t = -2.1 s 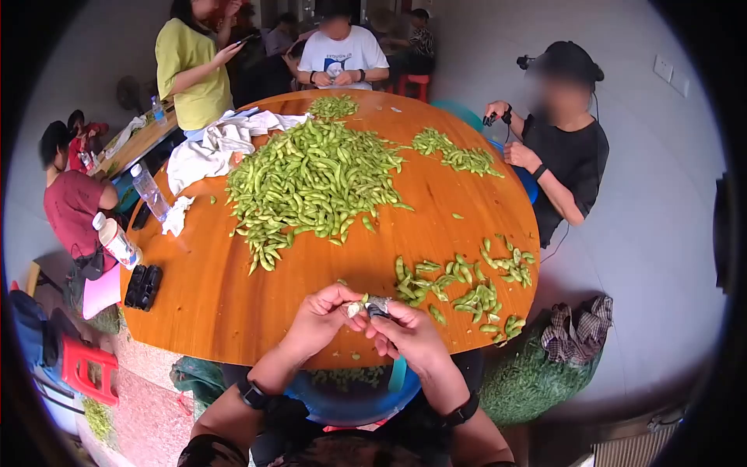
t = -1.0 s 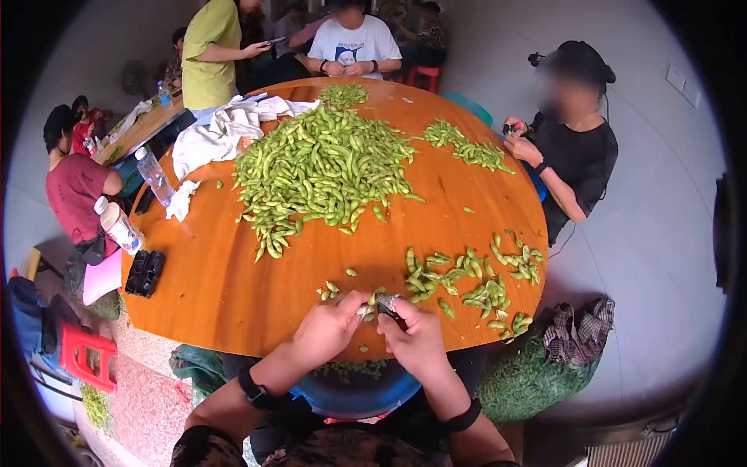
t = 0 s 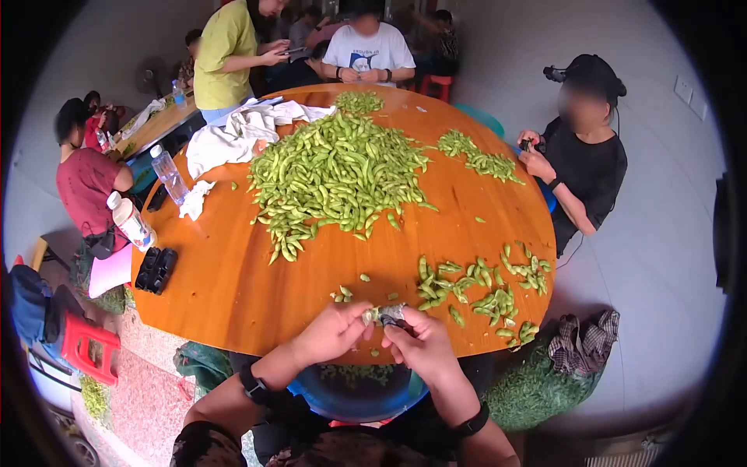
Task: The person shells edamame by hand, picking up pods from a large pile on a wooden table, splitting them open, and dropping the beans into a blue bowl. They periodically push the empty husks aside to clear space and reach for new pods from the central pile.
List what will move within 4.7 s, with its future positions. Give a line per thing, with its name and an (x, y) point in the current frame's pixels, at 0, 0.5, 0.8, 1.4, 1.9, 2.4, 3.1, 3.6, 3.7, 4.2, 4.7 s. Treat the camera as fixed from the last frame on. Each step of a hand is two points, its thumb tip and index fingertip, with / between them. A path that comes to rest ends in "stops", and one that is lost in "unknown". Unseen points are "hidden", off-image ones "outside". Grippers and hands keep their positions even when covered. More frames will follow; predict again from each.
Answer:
shelling tool with teal handle: (400, 334) (396, 332) (475, 318) (474, 326) (475, 328) (475, 324) (446, 320) (412, 329) (410, 326) (414, 329) (402, 320)
green edamame pod: (376, 315) (375, 311) (468, 282) hidden hidden hidden hidden hidden hidden hidden hidden
green edamame pod: hidden hidden hidden hidden hidden (366, 232) (403, 281) (394, 295) (391, 294) (389, 288) (379, 287)
handful of shelled beans: (343, 293) (343, 293) (343, 293) (380, 346) (381, 374) hidden hidden hidden hidden hidden hidden
left hand: (367, 325)/(371, 324) (364, 318)/(366, 313) (328, 305)/(336, 297) (390, 354)/(398, 347) (368, 397)/(384, 389) (364, 241)/(365, 236) (387, 296)/(401, 275) (382, 311)/(394, 289) (382, 308)/(393, 291) (375, 298)/(386, 286) (375, 294)/(388, 282)
right hand: (389, 329)/(383, 322) (382, 328)/(377, 321) (468, 296)/(465, 289) (468, 299)/(462, 296) (467, 301)/(461, 296) (468, 302)/(462, 296) (437, 309)/(431, 303) (399, 313)/(394, 314) (396, 311)/(392, 310) (404, 303)/(399, 300) (387, 303)/(380, 294)

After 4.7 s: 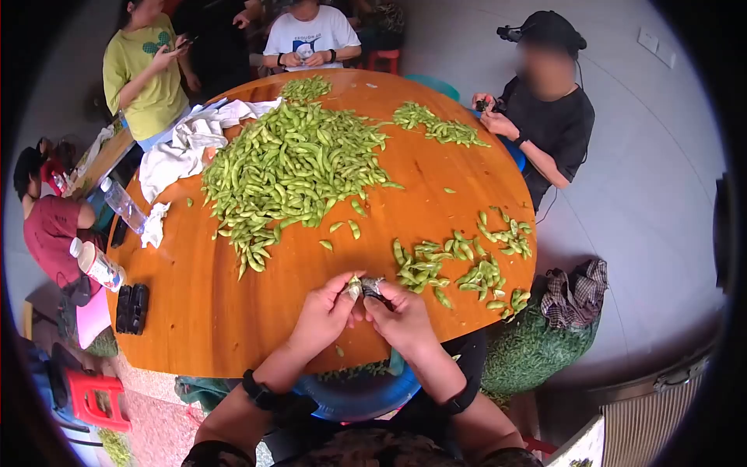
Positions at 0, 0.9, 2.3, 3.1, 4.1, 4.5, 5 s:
shelling tool with teal handle: (386, 315) (462, 303) (402, 322) (399, 318) (394, 325) (461, 304) (416, 308)
green edamame pod: (355, 284) (449, 265) hidden hidden hidden hidden hidden
green edamame pod: (355, 229) (355, 229) (367, 289) (365, 282) (358, 291) (445, 261) hidden
green edamame pod: (326, 244) (326, 244) (326, 244) (326, 244) (326, 244) (326, 244) (358, 266)
left hand: (352, 292)/(364, 276) (344, 257)/(355, 245) (357, 295)/(375, 275) (360, 291)/(372, 272) (345, 291)/(363, 285) (319, 279)/(330, 265) (354, 275)/(359, 266)
right hand: (367, 300)/(358, 292) (457, 275)/(451, 279) (384, 299)/(379, 300) (380, 294)/(374, 292) (374, 307)/(366, 300) (451, 276)/(446, 278) (399, 293)/(390, 288)

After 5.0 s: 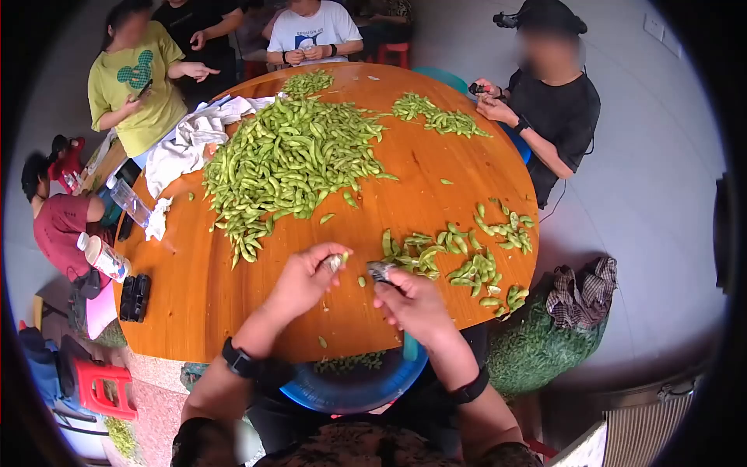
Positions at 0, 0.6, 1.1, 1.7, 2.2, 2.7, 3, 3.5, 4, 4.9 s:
shelling tool with teal handle: (398, 302) (377, 309) (376, 308) (380, 310) (382, 300) (374, 307) (373, 301) (377, 303) (379, 318) (461, 302)
green edamame pod: (343, 258) (347, 275) (353, 283) (351, 278) (351, 281) (346, 280) (348, 276) (350, 282) (344, 286) (451, 258)
left hand: (338, 266)/(344, 258) (341, 275)/(355, 266) (343, 292)/(354, 266) (344, 278)/(358, 270) (340, 278)/(348, 272) (342, 277)/(350, 271) (344, 276)/(355, 261) (347, 288)/(359, 271) (337, 289)/(353, 278) (283, 285)/(292, 271)
right hand: (380, 286)/(372, 280) (360, 290)/(352, 285) (360, 290)/(355, 286) (363, 288)/(355, 282) (370, 294)/(369, 289) (357, 302)/(353, 301) (358, 300)/(355, 291) (361, 297)/(359, 290) (358, 300)/(353, 293) (455, 270)/(449, 265)

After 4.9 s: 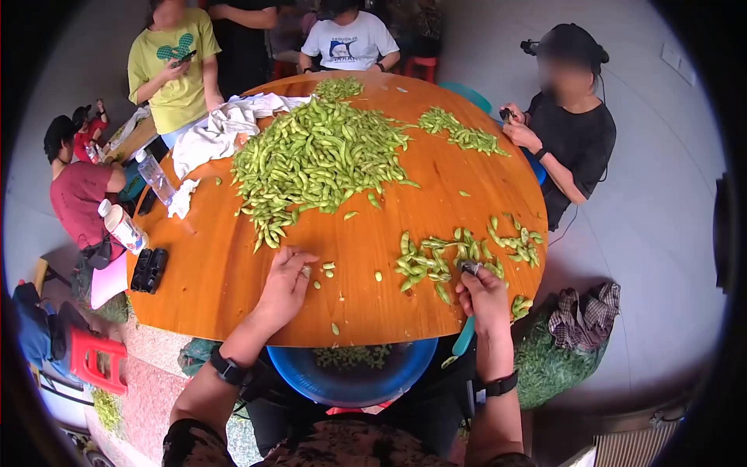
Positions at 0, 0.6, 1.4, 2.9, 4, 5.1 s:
shelling tool with teal handle: (469, 304) (470, 305) (473, 318) (503, 333) (511, 389) (487, 394)
handful of shelled beans: (326, 272) (370, 303) (354, 362) hidden hidden hidden
pile of empty edamame husks: (445, 259) (445, 259) (445, 259) (445, 259) (541, 337) hidden
left hand: (304, 270)/(315, 258) (382, 305)/(392, 293) (352, 371)/(363, 364) (447, 401)/(463, 400) (538, 324)/(555, 293) (348, 266)/(367, 233)
right hand: (466, 274)/(461, 268) (463, 278)/(458, 274) (464, 289)/(460, 290) (504, 307)/(500, 305) (509, 381)/(508, 373) (491, 368)/(487, 374)

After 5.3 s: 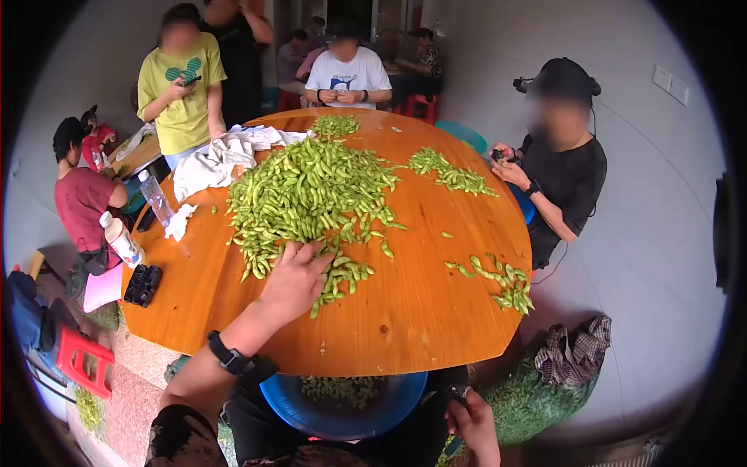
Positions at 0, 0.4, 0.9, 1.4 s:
shelling tool with teal handle: (458, 419) (427, 374) (401, 329) (384, 339)
green edamame pod: hidden hidden (360, 273) (360, 305)
bunch of unshelled edamame pods: (334, 278) (328, 274) (313, 262) (313, 262)
left hand: (317, 281)/(333, 255) (353, 279)/(360, 274) (354, 280)/(366, 274) (353, 314)/(364, 293)
right hand: (454, 401)/(451, 402) (419, 363)/(416, 361) (387, 306)/(383, 306) (368, 323)/(363, 322)

